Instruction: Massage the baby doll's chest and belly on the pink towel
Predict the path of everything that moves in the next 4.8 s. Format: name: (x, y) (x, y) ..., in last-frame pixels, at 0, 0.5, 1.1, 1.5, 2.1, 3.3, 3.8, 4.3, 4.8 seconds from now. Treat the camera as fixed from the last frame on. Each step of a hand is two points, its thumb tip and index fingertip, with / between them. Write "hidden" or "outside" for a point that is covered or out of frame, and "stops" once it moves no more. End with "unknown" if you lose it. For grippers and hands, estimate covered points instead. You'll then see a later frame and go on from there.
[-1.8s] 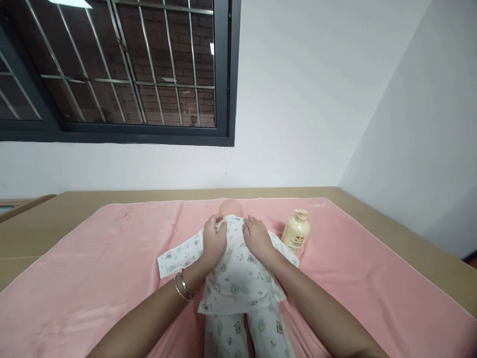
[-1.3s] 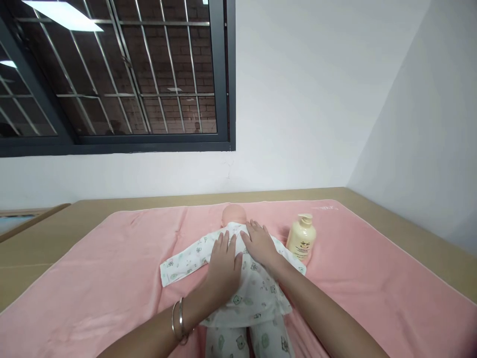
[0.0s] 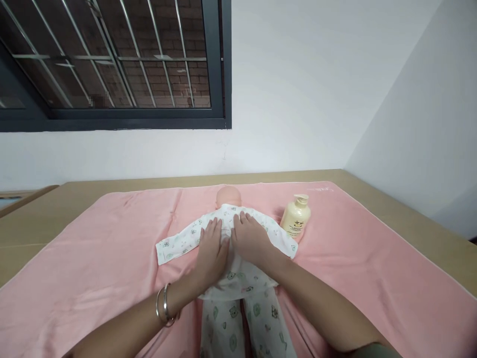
left hand: (226, 237)/(223, 219) (226, 218)/(224, 207) (224, 215)/(223, 205) (233, 227)/(229, 213) (229, 225)/(226, 213) (225, 218)/(223, 206) (225, 221)/(225, 210) (235, 234)/(230, 216) (229, 226)/(225, 211)
right hand: (235, 227)/(235, 218) (235, 216)/(239, 205) (233, 221)/(237, 207) (238, 209)/(243, 201) (234, 217)/(237, 204) (233, 216)/(237, 204) (234, 213)/(237, 202) (235, 214)/(240, 203) (234, 218)/(235, 209)

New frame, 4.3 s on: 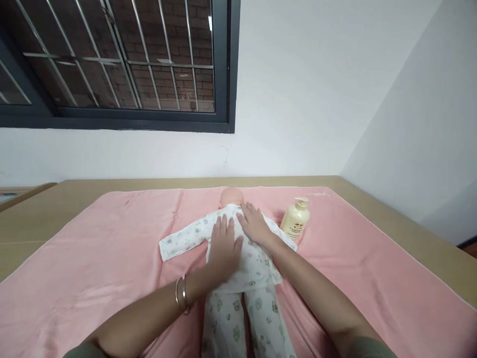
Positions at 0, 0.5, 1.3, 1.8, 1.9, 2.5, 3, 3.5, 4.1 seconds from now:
left hand: (238, 235)/(233, 218) (233, 226)/(228, 212) (238, 234)/(234, 220) (229, 220)/(225, 209) (229, 219)/(225, 208) (229, 217)/(225, 208) (228, 214)/(225, 205) (230, 220)/(226, 208) (225, 216)/(222, 206)
right hand: (238, 216)/(242, 205) (238, 219)/(238, 210) (240, 220)/(241, 216) (238, 216)/(239, 207) (237, 215)/(239, 206) (226, 225)/(235, 206) (232, 228)/(236, 213) (234, 224)/(238, 210) (235, 229)/(235, 217)

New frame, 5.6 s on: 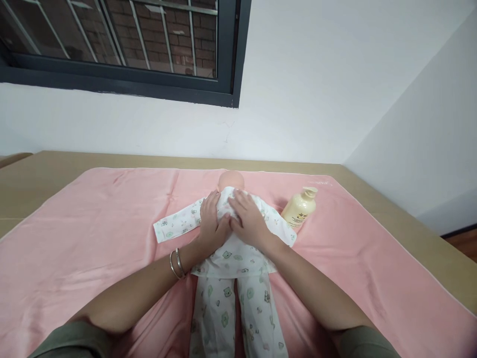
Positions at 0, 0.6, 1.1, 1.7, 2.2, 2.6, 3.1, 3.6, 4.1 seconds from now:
baby doll in white patterned pajamas: (233, 235) (234, 235) (233, 236) (233, 238) (237, 246) stops
left hand: (227, 213)/(221, 194) (231, 219)/(219, 195) (227, 213)/(222, 195) (221, 204)/(221, 192) (270, 203)/(273, 210) (284, 183)/(287, 190) (284, 180)/(296, 187) (251, 188)/(275, 184) (235, 210)/(245, 203)
right hand: (234, 215)/(229, 198) (232, 214)/(227, 199) (235, 261)/(226, 239) (228, 275)/(231, 278) (243, 324)/(247, 320) (315, 204)/(315, 183) (299, 200)/(299, 185) (245, 204)/(244, 178) (249, 216)/(243, 197)

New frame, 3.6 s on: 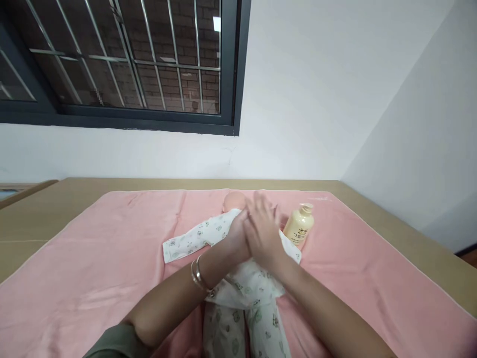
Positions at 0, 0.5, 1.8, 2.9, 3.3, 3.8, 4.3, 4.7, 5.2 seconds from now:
left hand: (252, 205)/(273, 201) (239, 226)/(248, 220) (265, 284)/(258, 291) (245, 270)/(253, 265) (229, 223)/(230, 213) (233, 222)/(232, 216) (233, 225)/(229, 216) (234, 224)/(231, 214) (235, 222)/(231, 210)
right hand: (248, 220)/(246, 197) (252, 231)/(246, 214) (235, 236)/(226, 230) (239, 229)/(230, 234) (235, 232)/(230, 223) (238, 229)/(236, 217) (241, 224)/(240, 216) (245, 237)/(241, 233) (241, 221)/(245, 210)

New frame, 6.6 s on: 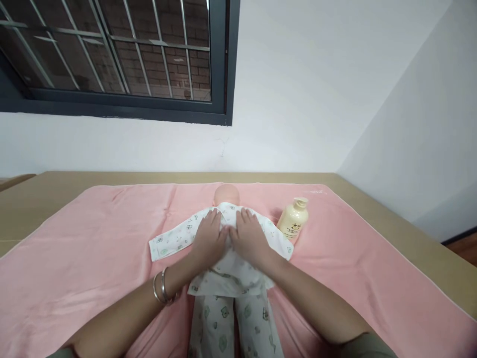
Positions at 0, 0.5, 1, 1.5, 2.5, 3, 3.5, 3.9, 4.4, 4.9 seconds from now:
left hand: (225, 226)/(223, 212) (228, 233)/(225, 217) (225, 225)/(220, 211) (225, 222)/(221, 208) (227, 225)/(224, 211) (228, 225)/(224, 212) (225, 220)/(220, 208) (220, 230)/(219, 213) (218, 232)/(209, 212) (218, 232)/(209, 213)
right hand: (232, 225)/(237, 211) (234, 225)/(236, 210) (231, 218)/(236, 204) (233, 214)/(237, 202) (234, 212)/(237, 203) (235, 210)/(237, 202) (232, 216)/(238, 207) (231, 223)/(231, 227) (223, 226)/(222, 211) (224, 227)/(223, 210)

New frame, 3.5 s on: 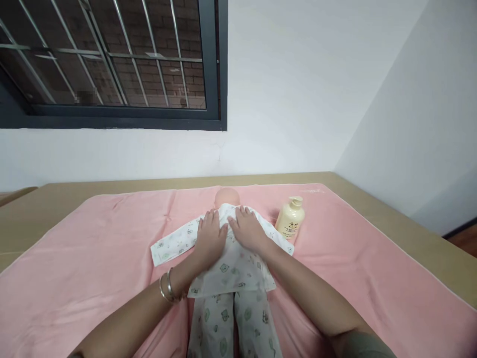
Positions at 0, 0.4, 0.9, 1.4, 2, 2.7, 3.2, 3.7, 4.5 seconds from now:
baby doll in white patterned pajamas: (231, 251) (231, 252) (231, 251) (231, 251) (232, 252) (232, 260) stops
left hand: (224, 222)/(218, 211) (218, 232)/(217, 216) (216, 234)/(207, 215) (216, 234)/(207, 216) unknown
right hand: (230, 218)/(236, 209) (229, 224)/(230, 229) (221, 228)/(220, 214) (222, 229)/(221, 212) (227, 270)/(220, 251) (217, 312)/(225, 311) (283, 207)/(287, 191) (229, 252)/(231, 222) (201, 264)/(201, 218)

